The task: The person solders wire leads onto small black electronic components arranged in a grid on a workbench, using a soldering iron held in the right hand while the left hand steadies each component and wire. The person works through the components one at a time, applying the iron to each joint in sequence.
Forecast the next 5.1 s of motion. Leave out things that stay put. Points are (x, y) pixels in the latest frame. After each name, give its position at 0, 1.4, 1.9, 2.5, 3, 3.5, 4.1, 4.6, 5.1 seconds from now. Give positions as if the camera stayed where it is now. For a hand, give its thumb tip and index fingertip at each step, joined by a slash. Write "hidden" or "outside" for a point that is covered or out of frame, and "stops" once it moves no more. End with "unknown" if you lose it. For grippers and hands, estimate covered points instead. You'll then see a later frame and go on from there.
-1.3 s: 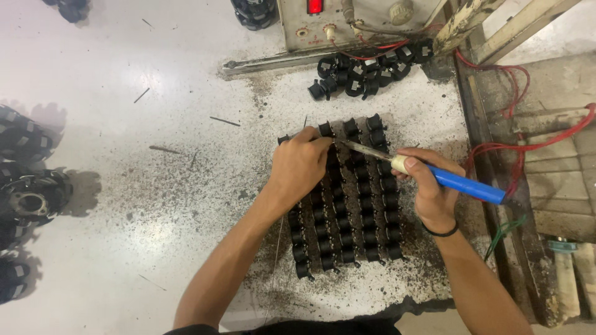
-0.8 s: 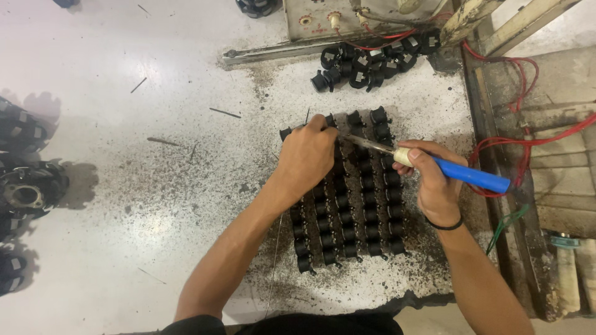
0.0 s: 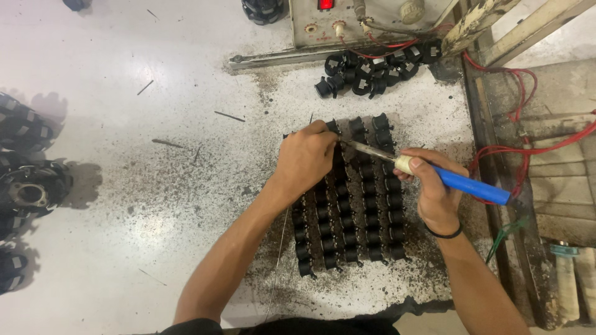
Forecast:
blue-handled soldering iron: (426, 171) (431, 177) (437, 174) (433, 175) (433, 175) (436, 191) (437, 189) (441, 184) (441, 186)
thin silver solder wire: (284, 228) (282, 237) (285, 236) (283, 235) (281, 234) (282, 255) (282, 253) (285, 250) (286, 248)
left hand: (331, 144)/(333, 141) (330, 158)/(335, 155) (332, 160)/(336, 156) (332, 155)/(335, 151) (332, 153)/(334, 149) (331, 171)/(338, 161) (334, 173)/(339, 167) stops
right hand: (418, 159)/(408, 149) (420, 164)/(407, 158) (423, 162)/(412, 157) (421, 167)/(410, 160) (419, 166)/(407, 158) (425, 181)/(413, 173) (426, 177)/(415, 172) (432, 173)/(420, 170) (432, 176)/(419, 171)

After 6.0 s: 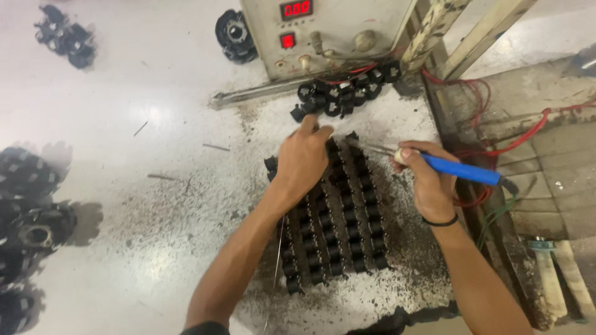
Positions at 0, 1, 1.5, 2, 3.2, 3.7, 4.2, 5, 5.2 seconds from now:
blue-handled soldering iron: (425, 161) (421, 161) (418, 161) (430, 166) (435, 161) (433, 156) (426, 165) (431, 171) (428, 173)
thin silver solder wire: (281, 229) (283, 236) (289, 227) (287, 231) (294, 242) (299, 230) (292, 235) (291, 250) (290, 250)
left hand: (324, 134)/(335, 120) (329, 148)/(331, 147) (330, 146)/(330, 146) (329, 150)/(328, 147) (336, 162)/(340, 153) (337, 158)/(336, 158) (329, 160)/(331, 160) (331, 173)/(336, 165) (333, 175)/(336, 169)
right hand: (407, 150)/(401, 143) (406, 152)/(400, 146) (403, 152)/(397, 146) (416, 156)/(409, 150) (416, 155)/(410, 155) (414, 148)/(408, 148) (409, 156)/(402, 151) (413, 161)/(406, 160) (410, 164)/(403, 163)

